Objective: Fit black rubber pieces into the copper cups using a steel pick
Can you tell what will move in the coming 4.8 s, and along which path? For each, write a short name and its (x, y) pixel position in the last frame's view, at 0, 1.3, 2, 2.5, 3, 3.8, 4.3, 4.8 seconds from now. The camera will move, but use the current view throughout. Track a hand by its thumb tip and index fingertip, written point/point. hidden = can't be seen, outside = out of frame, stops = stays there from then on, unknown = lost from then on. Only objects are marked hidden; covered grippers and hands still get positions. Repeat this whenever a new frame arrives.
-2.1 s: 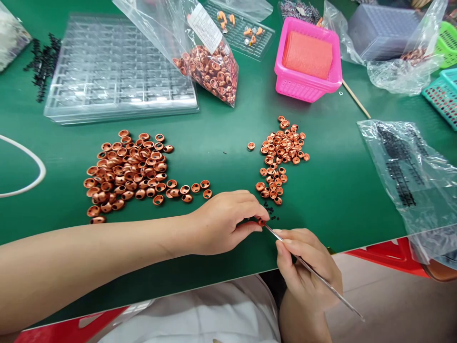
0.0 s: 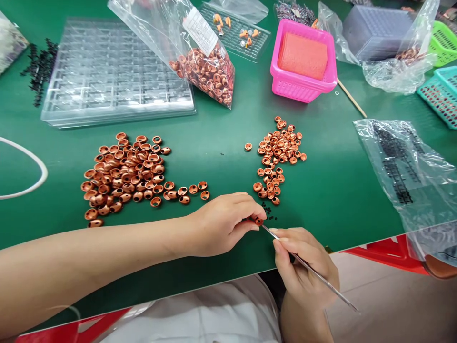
steel pick: (309, 267) (305, 269) (334, 265) (334, 266) (330, 266) (327, 267) (331, 253) (312, 244)
copper cup: (258, 220) (256, 223) (259, 224) (257, 221) hidden hidden (196, 193) (196, 193)
copper cup: hidden hidden hidden hidden hidden (265, 192) (258, 201) (250, 211)
left hand: (256, 223)/(264, 224) (255, 223)/(261, 227) (260, 230)/(263, 226) (255, 226)/(259, 224) (219, 200)/(227, 195) (262, 191)/(266, 194) (249, 224)/(259, 227) (247, 215)/(259, 211)
right hand: (279, 244)/(281, 244) (276, 245)/(275, 247) (305, 246)/(316, 248) (304, 249)/(315, 249) (298, 249)/(310, 250) (295, 249)/(306, 250) (299, 240)/(308, 238) (283, 233)/(287, 231)

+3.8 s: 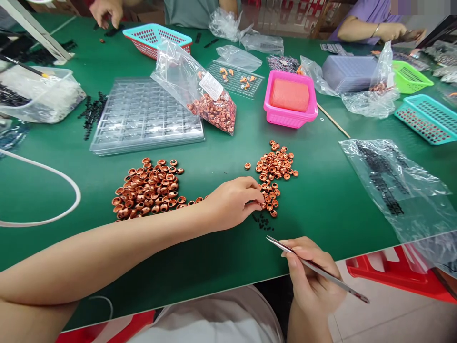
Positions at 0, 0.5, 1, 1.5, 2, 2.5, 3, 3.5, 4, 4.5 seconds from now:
steel pick: (317, 270) (319, 256) (304, 250) (305, 251) (303, 251) (300, 255) (303, 271) (299, 272) stops
copper cup: (262, 204) (256, 213) (249, 222) (249, 223) (249, 223) (249, 224) (254, 232) stops
left hand: (260, 203)/(264, 206) (248, 233)/(258, 236) (246, 225)/(258, 221) (248, 227)/(253, 225) (250, 228)/(253, 225) (249, 228)/(254, 226) (253, 233)/(258, 235) stops
right hand: (290, 255)/(298, 254) (293, 246)/(299, 243) (279, 241)/(281, 238) (279, 240)/(281, 238) (278, 240)/(280, 237) (276, 241)/(276, 239) (277, 251)/(276, 250) (274, 250)/(271, 249) stops

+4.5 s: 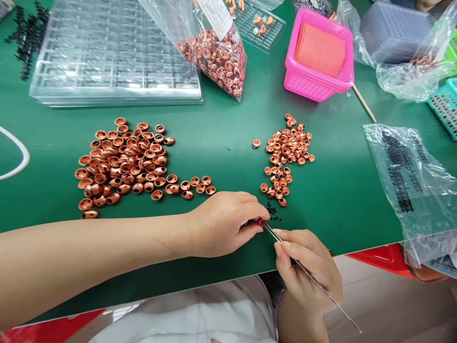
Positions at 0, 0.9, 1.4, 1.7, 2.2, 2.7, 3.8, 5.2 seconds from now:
steel pick: (313, 277) (311, 274) (314, 280) (316, 274) (331, 270) (322, 273) (315, 273) (329, 270)
left hand: (260, 223)/(267, 224) (260, 223)/(264, 226) (259, 227)/(264, 233) (263, 226)/(265, 232) (265, 230)/(271, 234) (264, 229)/(270, 232) (263, 226)/(267, 231) (264, 192)/(266, 187)
right hand: (281, 245)/(283, 249) (279, 245)/(280, 247) (281, 250)/(282, 250) (283, 247)/(284, 248) (294, 245)/(306, 250) (286, 248)/(292, 248) (281, 247)/(283, 248) (292, 249)/(304, 252)

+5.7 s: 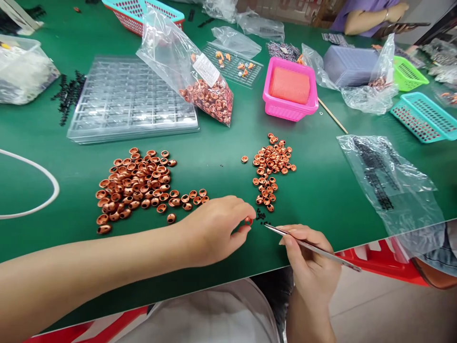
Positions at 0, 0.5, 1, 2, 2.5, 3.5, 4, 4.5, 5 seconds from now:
steel pick: (313, 248) (315, 241) (314, 239) (310, 238) (312, 240) (313, 241) (309, 240) stops
copper cup: (248, 219) (249, 215) (249, 216) (247, 209) (246, 206) (251, 215) (255, 226) (257, 231) (253, 227)
left hand: (245, 223)/(251, 222) (245, 220)/(254, 217) (247, 220)/(254, 218) (250, 236)/(260, 237) (245, 207)/(253, 205) (248, 220)/(258, 216) (252, 232)/(264, 229) (253, 235)/(265, 233) (250, 231)/(261, 230)
right hand: (288, 239)/(294, 236) (290, 230)/(293, 230) (288, 229)/(290, 229) (286, 229)/(287, 230) (286, 232)/(287, 232) (288, 232)/(291, 233) (285, 232)/(286, 229) (281, 233)/(282, 229) (285, 229)/(285, 228)

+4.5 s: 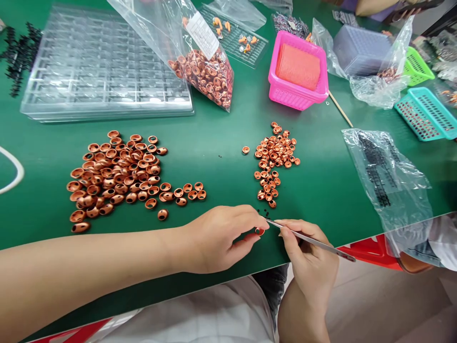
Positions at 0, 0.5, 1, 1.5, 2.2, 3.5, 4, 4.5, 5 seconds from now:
steel pick: (311, 240) (313, 238) (320, 242) (320, 245) (312, 246) (305, 264) (302, 265) (317, 253) (310, 251)
copper cup: (259, 231) (255, 225) (257, 220) (252, 217) (253, 214) (255, 221) (255, 227) (254, 220) (254, 215)
left hand: (256, 234)/(269, 232) (252, 230)/(264, 229) (255, 227)/(268, 224) (249, 221)/(260, 218) (250, 219)/(260, 214) (252, 224)/(267, 223) (257, 232)/(268, 231) (255, 224)/(258, 225) (251, 218)/(263, 215)
right hand: (283, 231)/(285, 227) (288, 227)/(288, 225) (294, 228)/(297, 228) (293, 233)/(297, 235) (284, 234)/(288, 233) (279, 248)/(282, 247) (274, 246)/(276, 245) (288, 238)/(294, 236) (280, 236)/(283, 233)

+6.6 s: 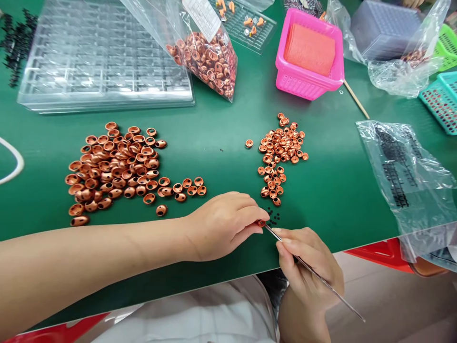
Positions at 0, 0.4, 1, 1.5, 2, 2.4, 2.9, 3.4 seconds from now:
steel pick: (314, 272) (312, 275) (313, 276) (311, 274) (313, 280) (309, 281) (325, 271) (316, 271)
left hand: (262, 225)/(267, 222) (262, 224)/(268, 222) (262, 225)/(268, 222) (261, 224)/(268, 223) (260, 227)/(262, 231) (260, 224)/(263, 228) (263, 228)/(269, 228) (261, 228)/(267, 227)
right hand: (282, 244)/(284, 245) (280, 244)/(281, 247) (281, 245)/(283, 248) (280, 244)/(281, 246) (282, 250)/(282, 249) (279, 250)/(278, 247) (290, 248)/(298, 249) (282, 245)/(285, 246)

